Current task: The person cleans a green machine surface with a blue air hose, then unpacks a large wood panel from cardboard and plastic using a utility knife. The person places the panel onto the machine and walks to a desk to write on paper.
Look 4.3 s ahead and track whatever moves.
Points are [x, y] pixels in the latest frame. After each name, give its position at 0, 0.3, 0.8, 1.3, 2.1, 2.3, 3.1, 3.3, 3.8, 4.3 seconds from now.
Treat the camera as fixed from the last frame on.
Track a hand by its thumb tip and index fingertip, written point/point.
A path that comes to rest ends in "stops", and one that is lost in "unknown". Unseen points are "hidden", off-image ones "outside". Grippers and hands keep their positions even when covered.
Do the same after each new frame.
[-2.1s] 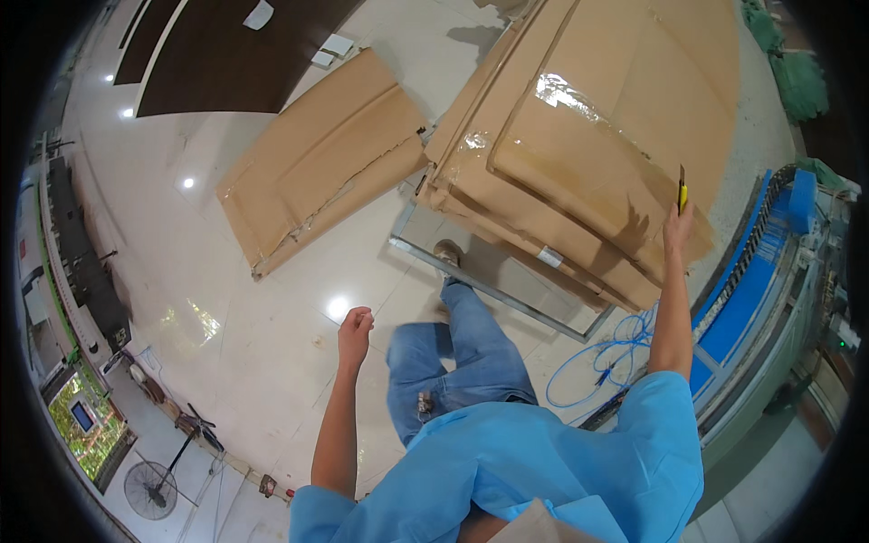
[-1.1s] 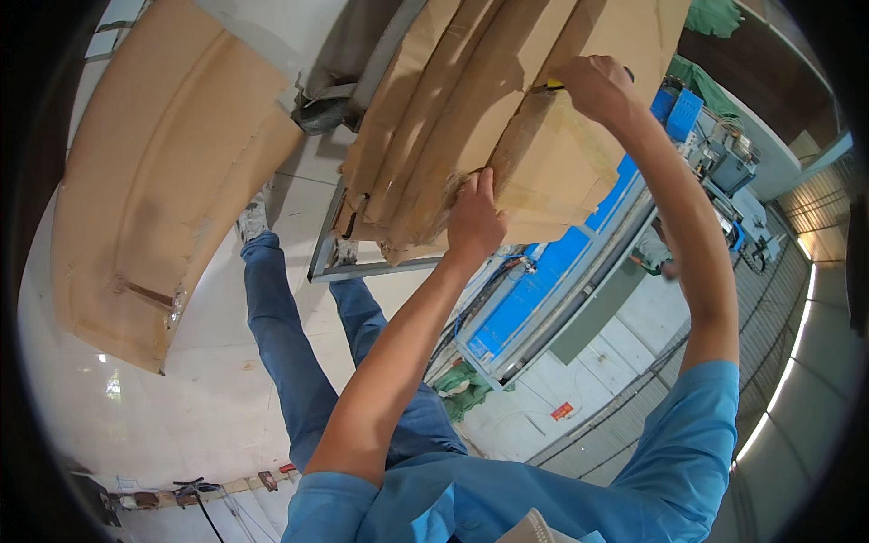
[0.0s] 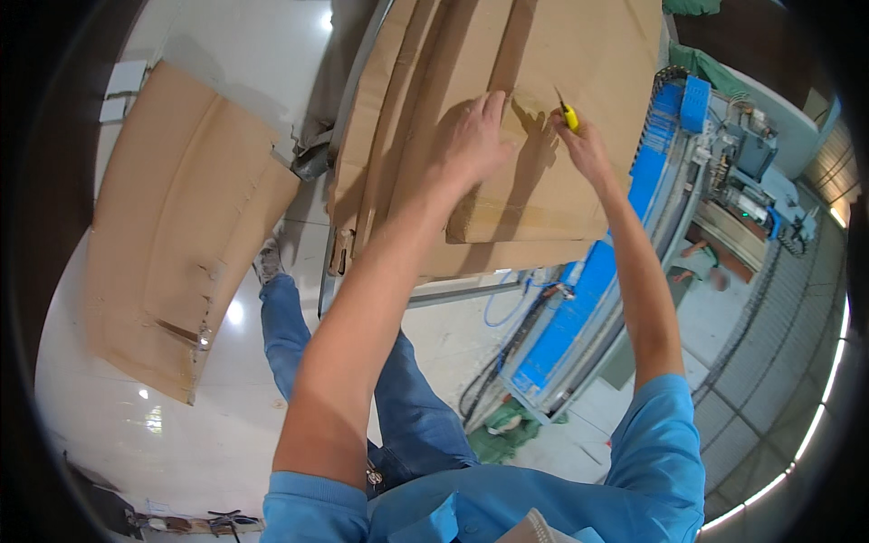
yellow utility knife: [570, 118] [541, 101] [533, 111] [533, 108] [556, 119] [541, 113] [600, 124] [557, 121] [528, 122] [535, 134]
large cardboard packaging: [570, 81] [570, 81] [570, 81] [555, 108] [558, 101] [556, 103] [567, 89] [570, 80] [559, 112] [560, 117]
left hand: [512, 142]/[498, 96] [487, 123]/[476, 90] [493, 118]/[483, 91] [492, 114]/[481, 87] [495, 113]/[485, 88] [496, 114]/[486, 90] [505, 111]/[494, 91] [505, 123]/[493, 99] [488, 119]/[482, 96] [483, 114]/[470, 101]
right hand: [553, 119]/[556, 115] [530, 105]/[535, 107] [525, 121]/[524, 119] [537, 119]/[534, 109] [557, 124]/[559, 115] [543, 119]/[544, 111] [583, 131]/[588, 134] [541, 118]/[549, 109] [512, 129]/[518, 134] [526, 133]/[529, 131]

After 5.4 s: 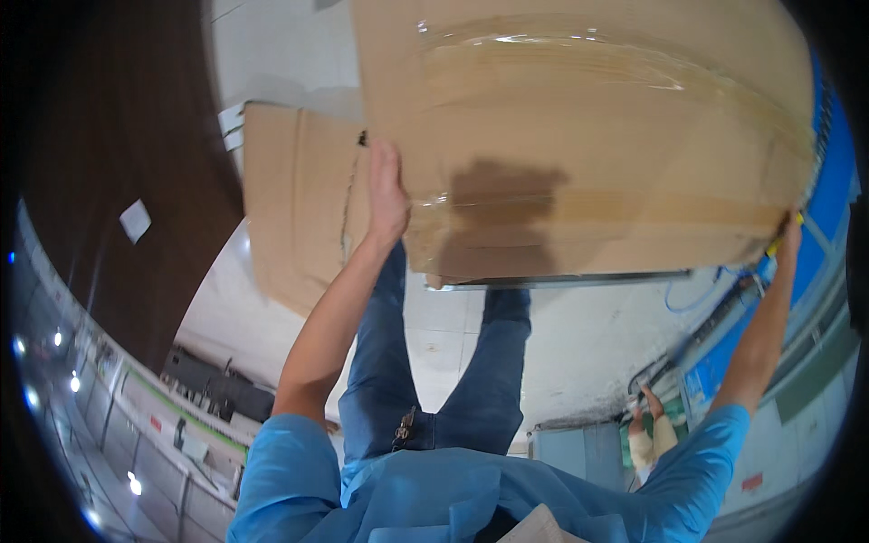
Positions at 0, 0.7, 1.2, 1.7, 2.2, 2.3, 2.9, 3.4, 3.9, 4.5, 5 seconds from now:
yellow utility knife: [785, 236] [730, 256] [496, 67] [247, 11] outside outside outside outside [273, 82] [284, 97] [269, 55]
large cardboard packaging: [591, 88] [508, 3] outside outside outside outside outside outside [245, 24] [217, 21] [214, 4]
left hand: [391, 155]/[396, 138] [278, 157]/[314, 136] [287, 104]/[305, 107] [276, 107]/[300, 97] [280, 109]/[310, 94] [279, 110]/[309, 95] [273, 148]/[311, 114] [291, 139]/[312, 114] [336, 212]/[342, 202] [332, 212]/[342, 201] [339, 220]/[347, 201]
right hand: [793, 203]/[782, 206] [744, 221]/[736, 220] [458, 65]/[494, 51] [262, 47]/[271, 45] [290, 45]/[301, 52] [287, 32]/[298, 35] [333, 48]/[385, 15] [383, 14]/outside [300, 146]/[308, 137] [308, 160]/[316, 158] [295, 98]/[306, 101]

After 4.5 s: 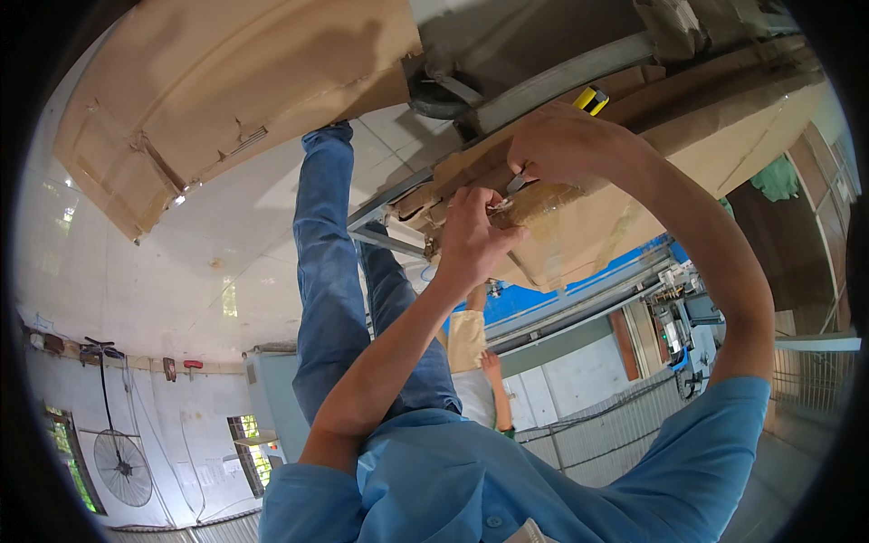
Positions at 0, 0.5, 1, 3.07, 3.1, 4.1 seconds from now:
yellow utility knife: [577, 115] [619, 97] [617, 256] [499, 294] [499, 293] [521, 286]
large cardboard packaging: [693, 156] [703, 161] [690, 201] [634, 269] [634, 272] [625, 274]
left hand: [519, 231]/[492, 201] [516, 237]/[492, 202] [506, 192]/[502, 189] [568, 265]/[550, 255] [568, 265]/[550, 255] [509, 299]/[506, 277]
right hand: [536, 176]/[530, 171] [587, 149]/[574, 142] [599, 252]/[608, 231] [505, 296]/[497, 288] [507, 295]/[498, 285] [520, 290]/[521, 282]

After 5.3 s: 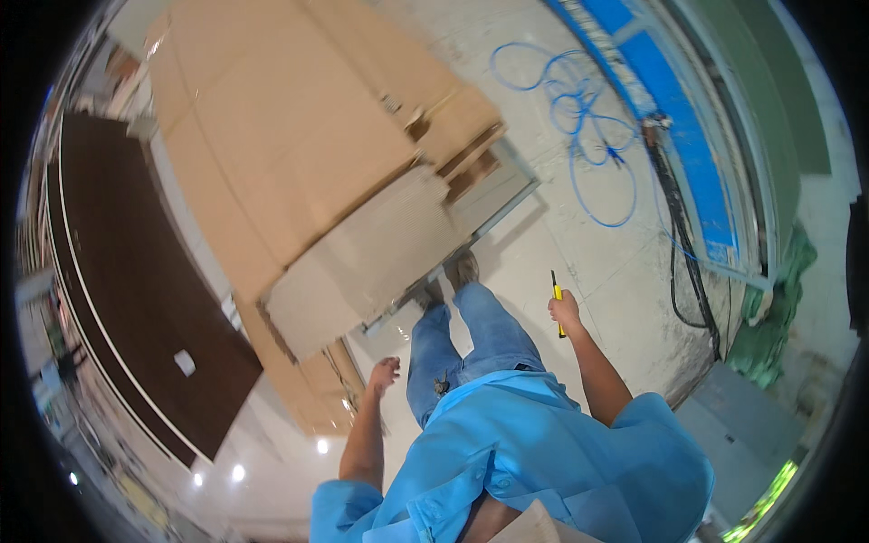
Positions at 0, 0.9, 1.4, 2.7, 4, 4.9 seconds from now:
yellow utility knife: [558, 299] [665, 195] hidden hidden hidden hidden
large cardboard packaging: [278, 143] [278, 143] [278, 143] [278, 143] [278, 143] [266, 50]
left hand: [398, 359]/[397, 360] [496, 250]/[492, 258] [532, 104]/[533, 110] outside outside outside
right hand: [551, 298]/[553, 296] [662, 197]/[661, 182] [662, 147]/[653, 158] outside [173, 20]/[163, 26] [147, 67]/[141, 74]

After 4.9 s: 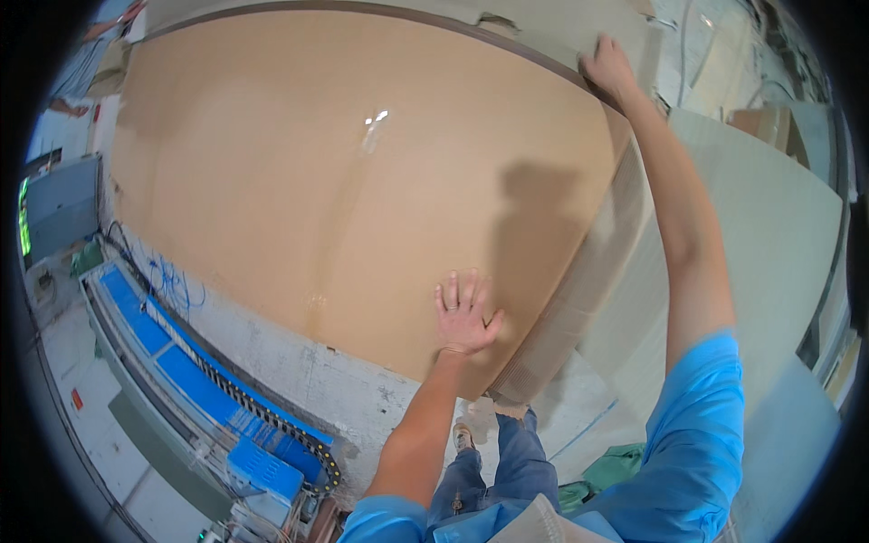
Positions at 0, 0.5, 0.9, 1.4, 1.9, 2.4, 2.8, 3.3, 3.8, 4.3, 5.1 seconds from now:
large cardboard packaging: [367, 183] [391, 180] [349, 188] [287, 316] [278, 354] [283, 325] stops
large brown wood panel: hidden hidden hidden [352, 164] [352, 164] [352, 164] [352, 164] [373, 182] [383, 180] [317, 189] [149, 247]
left hand: [499, 312]/[488, 278] [508, 304]/[496, 268] [399, 350]/[401, 320] outside/[234, 510] [308, 510]/[302, 500] [424, 406]/[431, 395] [432, 357]/[442, 356] [425, 365]/[444, 350] [420, 367]/[440, 348] [370, 410]/[389, 389] [225, 439]/[241, 420]
right hand: [584, 52]/[601, 40] [587, 89]/[605, 83] [531, 319]/[547, 259] outside/[267, 536] outside [565, 258]/[561, 269] [573, 212]/[579, 216] [614, 95]/[627, 88] [616, 82]/[626, 83] [590, 95]/[591, 112] [226, 315]/[286, 318]

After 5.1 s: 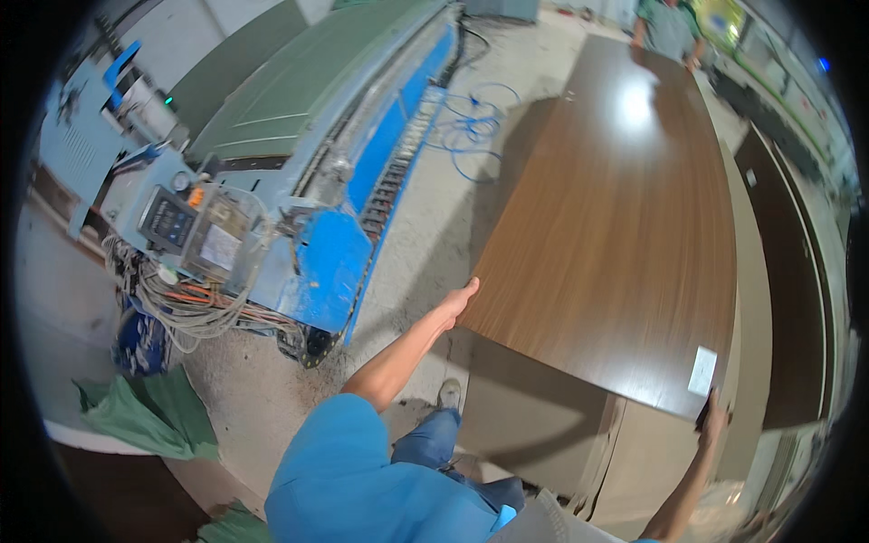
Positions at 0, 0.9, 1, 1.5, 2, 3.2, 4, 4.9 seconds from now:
large brown wood panel: [625, 204] [543, 99] [538, 96] [498, 75] [461, 60] [393, 65] [358, 66] [342, 65]
left hand: [483, 278]/[479, 290] [411, 124]/[421, 132] [409, 115]/[418, 122] [405, 106]/[412, 116] [384, 87]/[390, 95] [343, 89]/[346, 93] [311, 93]/[317, 100] [298, 102]/[302, 111]
right hand: [716, 387]/[703, 405] [634, 222]/[624, 241] [633, 203]/[621, 219] [569, 121]/[567, 145] [531, 92]/[529, 112] [439, 59]/[447, 80] [378, 80]/[387, 101] [346, 83]/[353, 105]

